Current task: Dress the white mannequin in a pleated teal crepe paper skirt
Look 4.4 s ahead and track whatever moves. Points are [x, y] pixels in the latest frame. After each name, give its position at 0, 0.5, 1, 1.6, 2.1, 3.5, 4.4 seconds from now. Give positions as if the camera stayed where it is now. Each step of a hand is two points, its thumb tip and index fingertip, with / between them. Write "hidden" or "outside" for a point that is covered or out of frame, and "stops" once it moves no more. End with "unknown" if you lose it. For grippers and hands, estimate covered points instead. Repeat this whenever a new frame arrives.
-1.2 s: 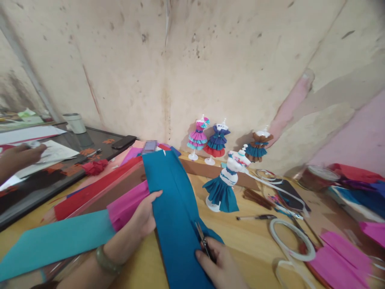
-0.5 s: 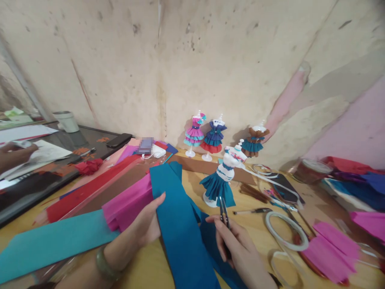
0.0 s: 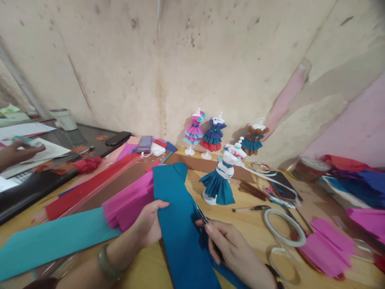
black thread snips: [202, 218] [207, 231] stops
left hand: [173, 203]/[190, 206] [171, 202]/[190, 206] [173, 206]/[194, 212] [174, 210]/[194, 215] [177, 212]/[196, 218] [178, 219]/[190, 224] [175, 201]/[187, 205]
right hand: [205, 220]/[194, 231] [205, 218]/[198, 243] [207, 219]/[197, 243] [208, 219]/[198, 244] [208, 219]/[203, 246] [208, 218]/[203, 247] [196, 236]/[208, 240]

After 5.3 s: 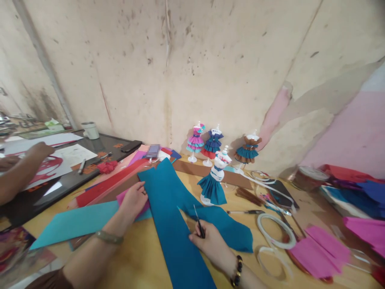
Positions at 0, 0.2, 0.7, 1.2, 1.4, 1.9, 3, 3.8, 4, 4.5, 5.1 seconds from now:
dark teal crepe paper sheet: [173, 217] [172, 219] [171, 219] [171, 216] [173, 220] [181, 221] [171, 210] [170, 210] stops
black thread snips: [199, 224] [199, 224] [201, 224] [201, 225] [204, 219] [202, 221] [184, 192] [183, 193] stops
right hand: [190, 237]/[200, 235] [190, 237]/[200, 237] [190, 235]/[202, 236] [186, 236]/[201, 236] [187, 229]/[202, 234] [187, 225]/[195, 231] [183, 184]/[181, 201] stops

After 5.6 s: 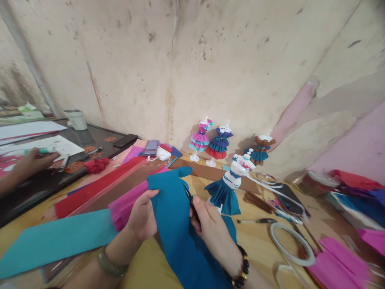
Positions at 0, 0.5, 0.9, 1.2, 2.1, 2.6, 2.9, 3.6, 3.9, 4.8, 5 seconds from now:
dark teal crepe paper sheet: [178, 225] [178, 224] [179, 224] [178, 224] [173, 228] [170, 222] [173, 221] [174, 220] [175, 221] stops
black thread snips: [191, 201] [191, 198] [190, 198] [190, 197] [190, 215] [187, 217] [189, 202] [189, 202] [189, 201] [192, 199] [192, 199]
left hand: [164, 191]/[182, 196] [164, 193]/[179, 195] [164, 194]/[179, 197] [164, 193]/[178, 194] [157, 182]/[169, 185] [152, 181]/[166, 180] [152, 183]/[166, 180] [151, 183]/[164, 179] [155, 185]/[170, 184] [162, 188]/[178, 190] [162, 189]/[177, 188]
right hand: [192, 193]/[190, 217] [194, 192]/[191, 216] [194, 192]/[193, 217] [194, 192]/[191, 215] [181, 221]/[193, 231] [178, 223]/[190, 233] [187, 203]/[189, 219] [192, 197]/[200, 219] [192, 196]/[200, 220] [195, 199]/[199, 219] [195, 199]/[198, 218]

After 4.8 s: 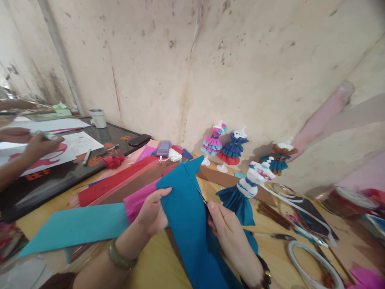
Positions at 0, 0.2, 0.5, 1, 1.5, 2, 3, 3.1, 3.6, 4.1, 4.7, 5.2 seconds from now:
dark teal crepe paper sheet: [190, 221] [190, 221] [191, 222] [192, 222] [193, 222] [193, 221] [194, 222] [193, 221] [193, 222] [195, 222] [196, 224] [196, 225]
left hand: [175, 188]/[191, 192] [175, 189]/[190, 189] [179, 191]/[194, 192] [180, 193]/[195, 192] [183, 196]/[196, 195] [184, 196]/[194, 195] [184, 197]/[197, 196] [185, 198]/[198, 196] [187, 199]/[198, 197] [190, 202]/[197, 198] [189, 203]/[198, 198] [191, 205]/[198, 201]

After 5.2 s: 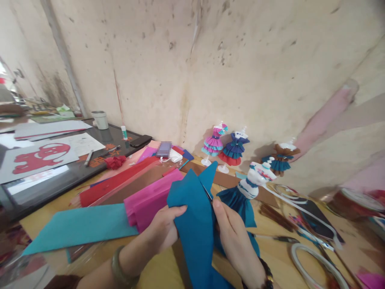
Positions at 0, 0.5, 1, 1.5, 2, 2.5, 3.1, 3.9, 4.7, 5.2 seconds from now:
dark teal crepe paper sheet: [196, 226] [197, 227] [191, 221] [179, 216] [180, 214] [181, 217] [188, 219] [187, 217] [188, 217] [190, 219]
black thread snips: [210, 197] [210, 197] [209, 207] [204, 218] [200, 209] [201, 207] [202, 202] stops
left hand: [191, 205]/[197, 202] [191, 206]/[197, 202] [185, 201]/[193, 196] [164, 182]/[177, 181] [163, 182]/[176, 180] [164, 183]/[176, 180] [172, 190]/[187, 190] [171, 190]/[185, 187] [172, 190]/[187, 189] [174, 192]/[187, 189]
right hand: [213, 200]/[214, 221] [213, 198]/[216, 221] [199, 207]/[206, 223] [191, 215]/[210, 228] [200, 205]/[208, 230] [203, 203]/[211, 230] [204, 202]/[196, 204] [205, 200]/[194, 210] stops

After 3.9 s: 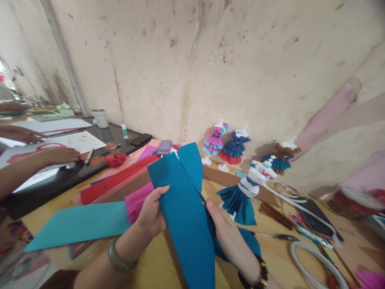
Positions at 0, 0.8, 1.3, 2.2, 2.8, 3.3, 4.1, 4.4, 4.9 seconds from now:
left hand: [172, 188]/[186, 186] [173, 189]/[187, 188] [175, 190]/[188, 187] [176, 190]/[189, 189] [176, 191]/[190, 191] [178, 194]/[192, 193] stops

